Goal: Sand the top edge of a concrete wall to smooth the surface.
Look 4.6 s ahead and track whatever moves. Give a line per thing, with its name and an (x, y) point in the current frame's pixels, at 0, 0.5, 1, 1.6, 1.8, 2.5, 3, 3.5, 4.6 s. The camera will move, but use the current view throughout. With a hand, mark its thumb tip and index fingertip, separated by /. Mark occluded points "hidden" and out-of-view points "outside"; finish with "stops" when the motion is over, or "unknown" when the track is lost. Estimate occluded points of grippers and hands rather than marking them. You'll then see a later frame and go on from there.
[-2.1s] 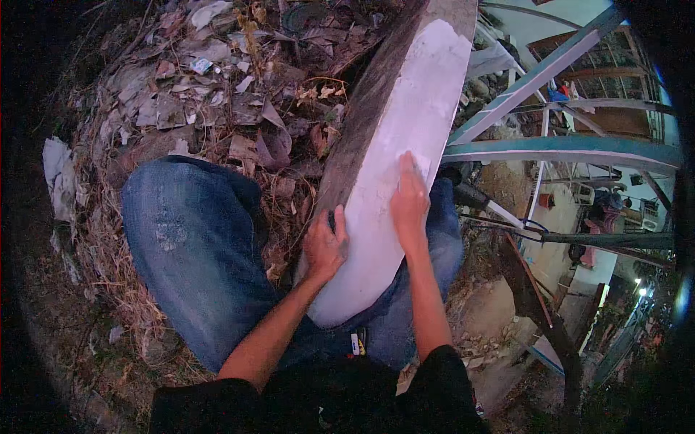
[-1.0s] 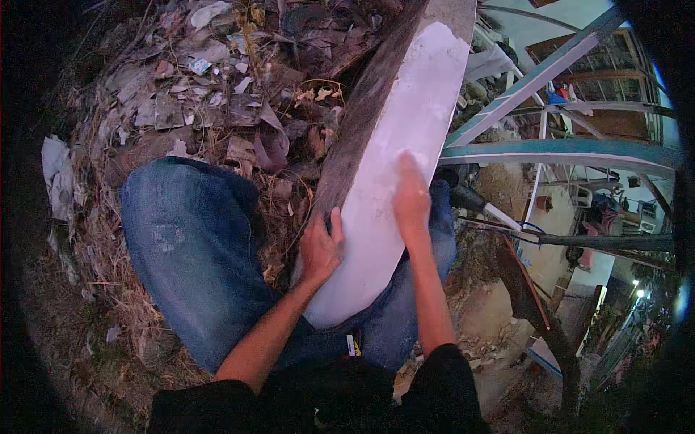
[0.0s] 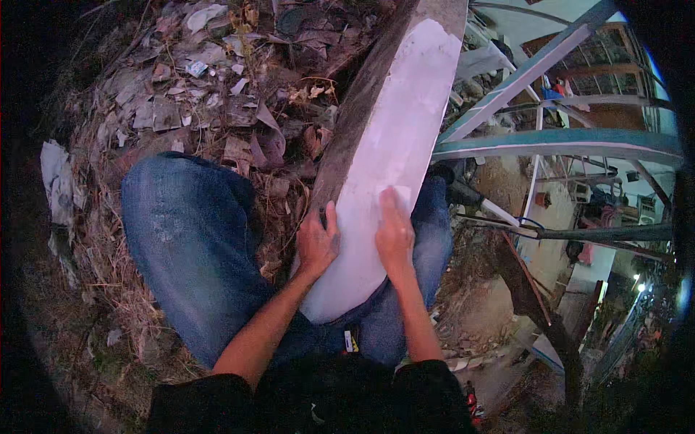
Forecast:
small dusty sandpaper piece: (395, 199) (392, 159) (398, 135) (389, 164) (395, 167) (392, 169) (451, 187) (465, 203) (390, 206)
right hand: (391, 214)/(392, 189) (396, 171)/(395, 148) (394, 149)/(387, 129) (387, 179)/(377, 156) (392, 186)/(388, 159) (383, 189)/(383, 164) (445, 196)/(451, 180) (467, 205)/(470, 199) (368, 216)/(380, 194)

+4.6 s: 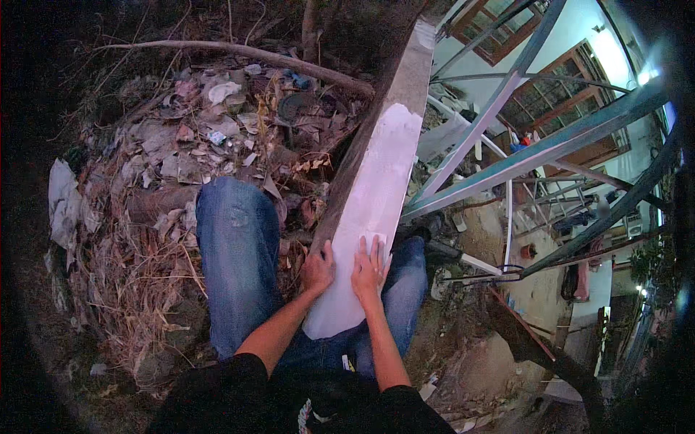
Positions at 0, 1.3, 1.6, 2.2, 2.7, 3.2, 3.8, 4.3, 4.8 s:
small dusty sandpaper piece: (372, 246) (369, 255) (362, 253) (365, 254) (366, 254) (373, 257) (370, 258) (367, 258) (357, 251)
left hand: (327, 243)/(322, 250) (332, 236)/(323, 248) (303, 177)/(314, 184) (312, 161)/(317, 161) (309, 172)/(324, 173) (319, 202)/(322, 204) (293, 164)/(302, 166) (291, 164)/(300, 169) (290, 189)/(295, 191)

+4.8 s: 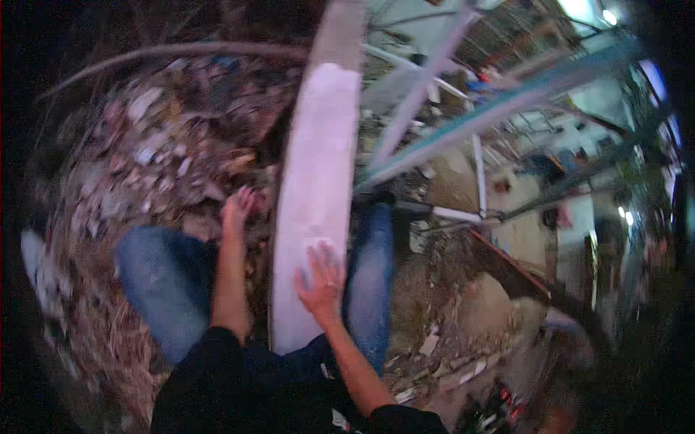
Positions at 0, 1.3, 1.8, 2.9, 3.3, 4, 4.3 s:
small dusty sandpaper piece: (321, 255) (334, 252) (335, 240) (333, 255) (339, 224) (335, 235) (336, 234)
left hand: (243, 191)/(250, 191) (299, 234)/(282, 208) (318, 235)/(302, 210) (299, 290)/(291, 216) (303, 290)/(296, 221) (300, 292)/(294, 215) (303, 290)/(296, 215)
right hand: (305, 270)/(316, 248) (307, 260)/(324, 238) (314, 251)/(329, 226) (316, 268)/(318, 244) (326, 234)/(328, 211) (321, 251)/(326, 229) (326, 250)/(336, 227)

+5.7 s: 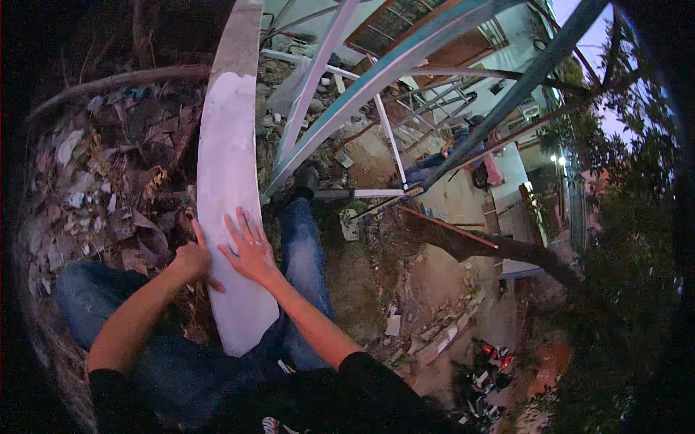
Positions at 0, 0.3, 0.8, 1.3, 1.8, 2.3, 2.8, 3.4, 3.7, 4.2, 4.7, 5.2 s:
small dusty sandpaper piece: (245, 226) (246, 226) (242, 227) (245, 226) (249, 226) (252, 227) (249, 224) (253, 227) (254, 225) (255, 226) (253, 228) (247, 270)
left hand: (221, 292)/(193, 224) (222, 291)/(194, 225) (215, 292)/(192, 237) (219, 291)/(190, 230) (218, 292)/(194, 230) (217, 290)/(190, 224) (222, 290)/(191, 222) (220, 290)/(191, 225) (223, 292)/(193, 223) (230, 277)/(188, 222) (229, 285)/(193, 222) (229, 285)/(194, 221)

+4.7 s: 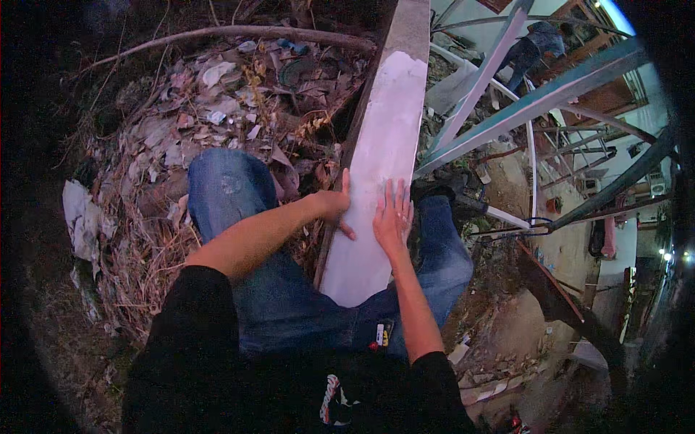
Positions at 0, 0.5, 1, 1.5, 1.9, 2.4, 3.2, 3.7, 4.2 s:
small dusty sandpaper piece: (396, 197) (375, 233) (367, 212) (381, 205) (377, 199) (386, 190) (385, 188) (379, 195) (373, 180)
right hand: (382, 201)/(393, 180) (362, 243)/(367, 220) (364, 220)/(364, 199) (378, 216)/(377, 194) (376, 213)/(371, 192) (377, 204)/(377, 182) (381, 200)/(379, 178) (375, 210)/(375, 190) (372, 192)/(374, 173)

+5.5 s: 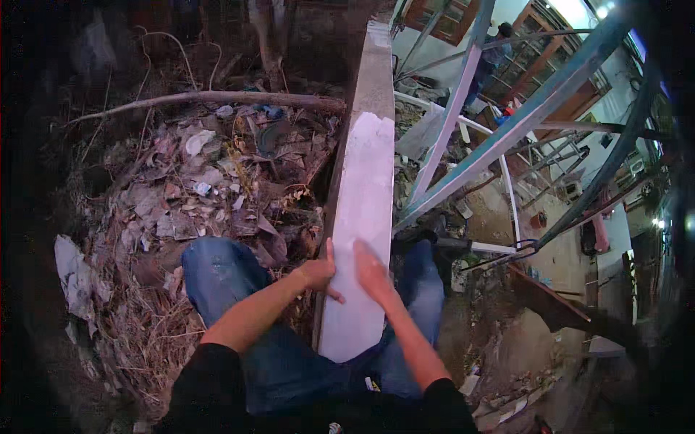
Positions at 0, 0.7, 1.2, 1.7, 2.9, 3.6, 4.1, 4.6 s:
small dusty sandpaper piece: (363, 252) (391, 266) (389, 265) (384, 266) (380, 271) (390, 275) (380, 275) (377, 275)
right hand: (374, 253)/(374, 236) (387, 274)/(394, 259) (389, 273)/(385, 260) (392, 264)/(381, 264) (371, 266)/(377, 261) (379, 271)/(393, 262) (370, 273)/(390, 261) (366, 274)/(388, 258)

